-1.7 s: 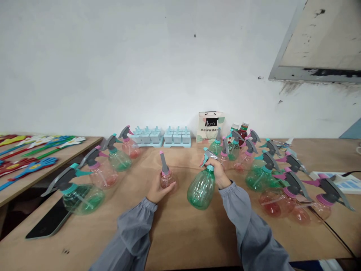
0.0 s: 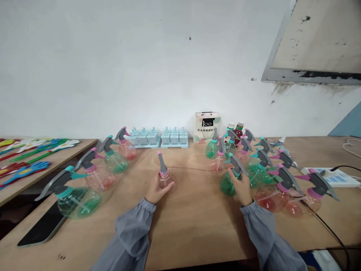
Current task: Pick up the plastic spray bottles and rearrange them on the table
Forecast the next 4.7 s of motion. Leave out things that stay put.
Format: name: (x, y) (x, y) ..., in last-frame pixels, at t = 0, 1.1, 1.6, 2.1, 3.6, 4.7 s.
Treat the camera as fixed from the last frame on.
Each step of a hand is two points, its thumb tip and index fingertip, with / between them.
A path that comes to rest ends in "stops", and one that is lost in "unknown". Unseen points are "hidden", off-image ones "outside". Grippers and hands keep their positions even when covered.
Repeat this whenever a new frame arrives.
pink spray bottle: (165, 175) (187, 183) (194, 186) (204, 198) (201, 207) (220, 217)
green spray bottle: (76, 198) (76, 198) (76, 198) (105, 198) (169, 172) (170, 171)
left hand: (173, 181)/(167, 171) (187, 198)/(185, 176) (93, 189)/(36, 204) (116, 192)/(103, 192) (176, 180)/(166, 166) (176, 180)/(166, 167)
right hand: (229, 170)/(229, 170) (181, 181)/(186, 162) (188, 173)/(186, 165) (198, 169)/(196, 170) (201, 183)/(191, 176) (219, 199)/(215, 195)

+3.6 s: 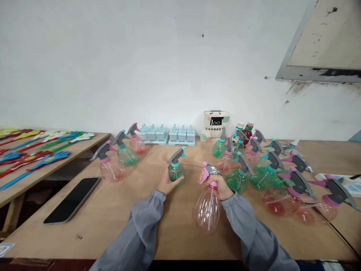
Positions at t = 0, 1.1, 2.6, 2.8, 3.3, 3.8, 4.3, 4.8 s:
pink spray bottle: (208, 205) (227, 216) (255, 207) stops
green spray bottle: (176, 169) (177, 168) (181, 174) (186, 180) (194, 183) (198, 182) (198, 194) (197, 193)
pink spray bottle: (111, 166) (111, 166) (111, 166) (111, 166) (111, 166) (118, 165) (169, 171) (166, 170)
left hand: (183, 177)/(173, 163) (182, 177)/(173, 163) (182, 179)/(177, 166) (185, 182)/(183, 169) (158, 167)/(144, 161) (131, 165)/(113, 166) (179, 179)/(166, 167) (175, 178)/(162, 165)
right hand: (208, 181)/(198, 174) (226, 198)/(222, 194) (237, 236)/(239, 226) (198, 191)/(210, 174) (190, 170)/(195, 154) (194, 169)/(190, 162) (197, 170)/(190, 164) (204, 171)/(200, 167)

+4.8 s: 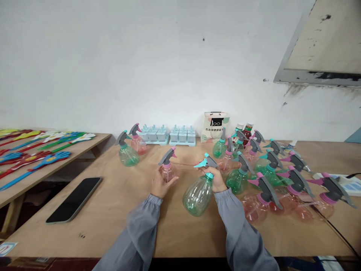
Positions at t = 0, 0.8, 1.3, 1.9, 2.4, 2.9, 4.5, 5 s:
green spray bottle: (199, 191) (197, 189) (197, 186) (204, 159) (204, 146) stops
pink spray bottle: (168, 169) (168, 169) (168, 169) (168, 169) (168, 169) hidden (196, 183) (200, 199)
green spray bottle: (128, 152) (128, 152) (128, 152) (128, 152) (128, 152) (128, 152) (128, 152) (165, 173)
right hand: (205, 170)/(201, 166) (202, 168)/(201, 166) (202, 166)/(200, 165) (195, 164)/(208, 157) (196, 150)/(211, 147) (196, 153)/(211, 151) (192, 171)/(190, 162) (200, 170)/(195, 170)

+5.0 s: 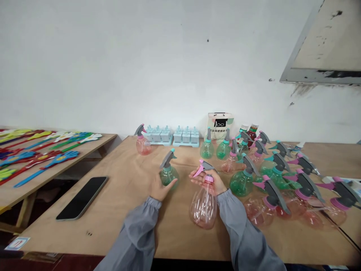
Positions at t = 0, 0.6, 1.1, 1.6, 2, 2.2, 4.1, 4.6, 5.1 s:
pink spray bottle: (204, 201) (201, 199) (201, 198) (200, 194) (210, 183) (211, 179) (211, 159) stops
green spray bottle: (169, 173) (173, 174) (173, 174) (173, 174) (174, 174) (173, 173) (195, 189) (195, 188) (198, 202)
pink spray bottle: (143, 142) (143, 142) (143, 142) (143, 142) (143, 142) (143, 142) (143, 142) (153, 156) (166, 171)
left hand: (175, 178)/(164, 169) (179, 180)/(169, 169) (179, 181)/(169, 169) (179, 180)/(169, 169) (179, 180)/(169, 169) (179, 180)/(169, 168) (154, 150)/(142, 145) unknown
right hand: (204, 171)/(199, 171) (206, 176)/(203, 172) (209, 176)/(207, 172) (209, 174)/(209, 171) (213, 169)/(213, 166) (210, 167)/(213, 160) (193, 181)/(201, 164) (193, 182)/(197, 165) (205, 175)/(197, 163)

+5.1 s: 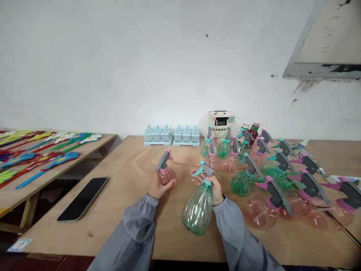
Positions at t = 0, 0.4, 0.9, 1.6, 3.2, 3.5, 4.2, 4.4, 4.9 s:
green spray bottle: (199, 205) (204, 212) (205, 215) (197, 202) (217, 183) (217, 180) stops
pink spray bottle: (166, 172) (170, 179) (170, 180) (170, 179) (170, 180) (170, 181) (180, 171) (183, 174) (186, 177)
left hand: (173, 178)/(163, 167) (176, 187)/(166, 173) (177, 187)/(167, 173) (177, 187)/(168, 173) (177, 187)/(168, 172) (171, 183)/(163, 169) (183, 154)/(187, 151) (185, 156)/(190, 153) (189, 161)/(193, 156)
right hand: (206, 176)/(197, 164) (207, 177)/(197, 172) (204, 181)/(195, 177) (202, 175)/(199, 170) (215, 166)/(218, 160) (212, 169)/(216, 167) (213, 176)/(218, 171) stops

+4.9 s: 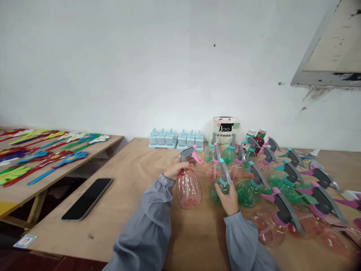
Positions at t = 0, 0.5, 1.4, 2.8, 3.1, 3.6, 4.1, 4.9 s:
pink spray bottle: (214, 166) (214, 166) (214, 166) (214, 166) (214, 166) (215, 166) (223, 180) (221, 181)
green spray bottle: (221, 187) (220, 188) (220, 188) (199, 190) (193, 194) (184, 203) (192, 201) (187, 199)
pink spray bottle: (188, 184) (189, 184) (163, 182) (146, 147) stops
left hand: (192, 167)/(196, 162) (192, 166)/(193, 163) (169, 171)/(170, 155) unknown
right hand: (216, 184)/(221, 178) (216, 184)/(222, 177) (216, 183)/(222, 176) (194, 198)/(204, 180) (187, 205)/(197, 187) (207, 168)/(220, 161) (213, 185)/(226, 176) (211, 186)/(224, 176)

